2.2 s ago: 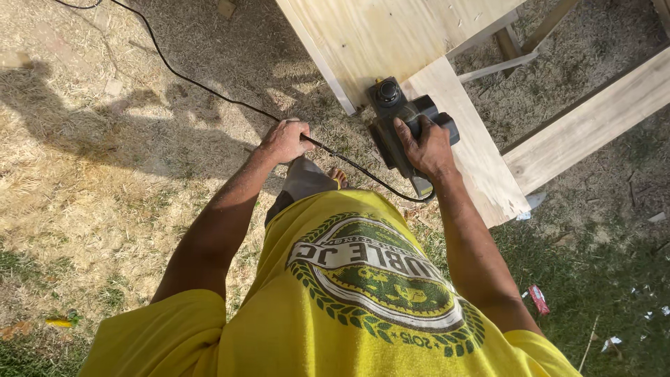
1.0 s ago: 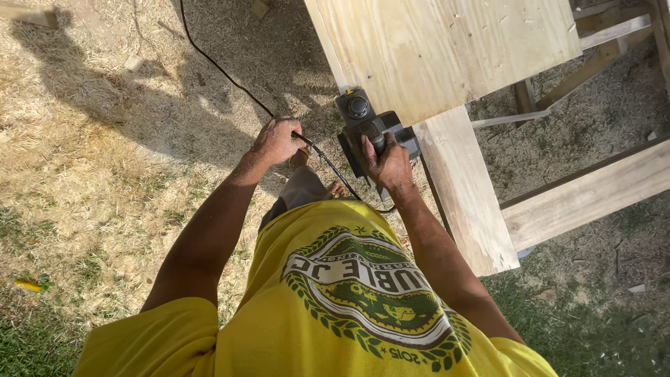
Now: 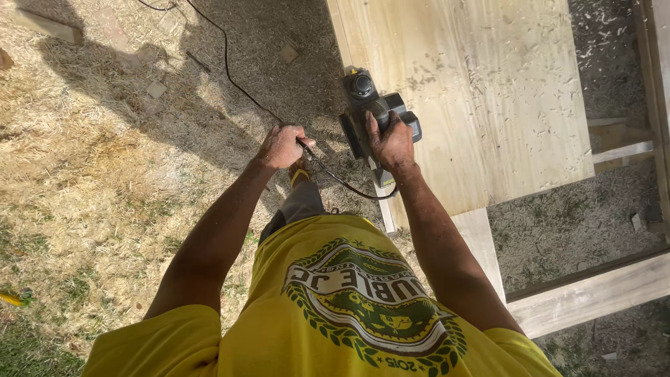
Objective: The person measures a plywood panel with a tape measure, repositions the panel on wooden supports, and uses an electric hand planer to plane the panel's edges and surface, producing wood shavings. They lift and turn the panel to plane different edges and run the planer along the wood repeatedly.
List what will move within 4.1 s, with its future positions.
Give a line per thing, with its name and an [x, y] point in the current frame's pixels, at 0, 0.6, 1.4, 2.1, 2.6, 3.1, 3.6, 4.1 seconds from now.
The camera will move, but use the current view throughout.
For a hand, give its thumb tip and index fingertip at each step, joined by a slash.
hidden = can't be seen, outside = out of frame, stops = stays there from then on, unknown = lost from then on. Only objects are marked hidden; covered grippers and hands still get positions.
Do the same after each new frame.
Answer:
black electric hand planer: [377, 120] [352, 29] outside outside outside outside outside outside
black power cord: [300, 142] [278, 65] outside outside outside outside outside outside
left hand: [320, 140]/[305, 140] [295, 61]/[287, 63] outside outside outside outside outside outside
right hand: [364, 110]/[378, 116] [341, 10]/[354, 18] outside outside outside outside outside outside

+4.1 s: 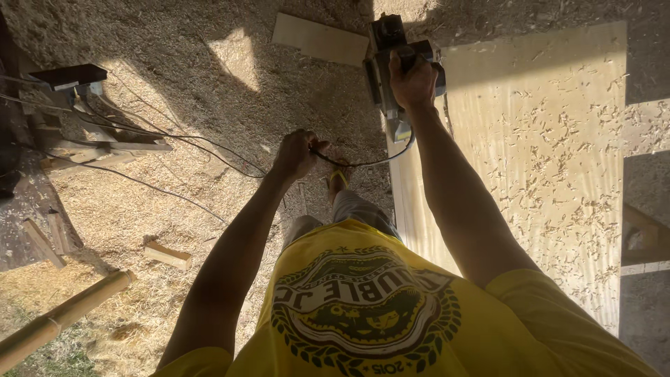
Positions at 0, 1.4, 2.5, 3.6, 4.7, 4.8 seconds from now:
black electric hand planer: [400, 71] [412, 56] [442, 208] [424, 157] outside outside
black power cord: [314, 152] [327, 137] [374, 191] [330, 154] [124, 53] [106, 38]
left hand: [333, 139]/[320, 146] [345, 130]/[329, 137] [367, 164]/[398, 135] [318, 147]/[336, 124] [119, 48]/[118, 58] [88, 25]/[98, 39]
right hand: [386, 42]/[396, 47] [400, 19]/[408, 26] [452, 202]/[447, 211] [411, 140]/[421, 146] outside outside

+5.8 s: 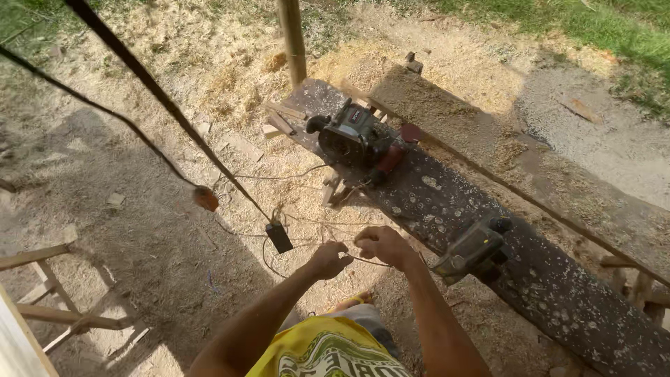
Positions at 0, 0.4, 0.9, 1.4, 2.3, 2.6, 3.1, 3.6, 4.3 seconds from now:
black power cord: [354, 257] [230, 308] hidden hidden hidden hidden hidden hidden hidden
left hand: [355, 260]/[351, 250] [231, 290]/[228, 289] outside [99, 338]/[38, 366] [10, 216]/outside outside outside outside outside
right hand: [360, 244]/[357, 243] [202, 292]/[200, 281] [92, 376]/[70, 356] [46, 326]/[11, 315] outside outside outside outside outside

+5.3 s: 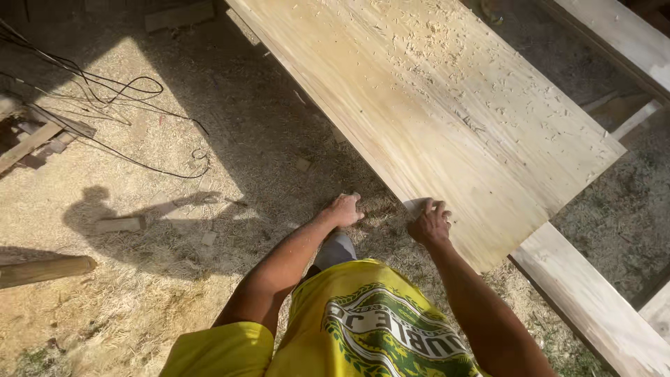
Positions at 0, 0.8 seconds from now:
left hand: [365, 213]/[358, 196] [227, 198]/[219, 204]
right hand: [404, 219]/[411, 201] [262, 168]/[271, 146]

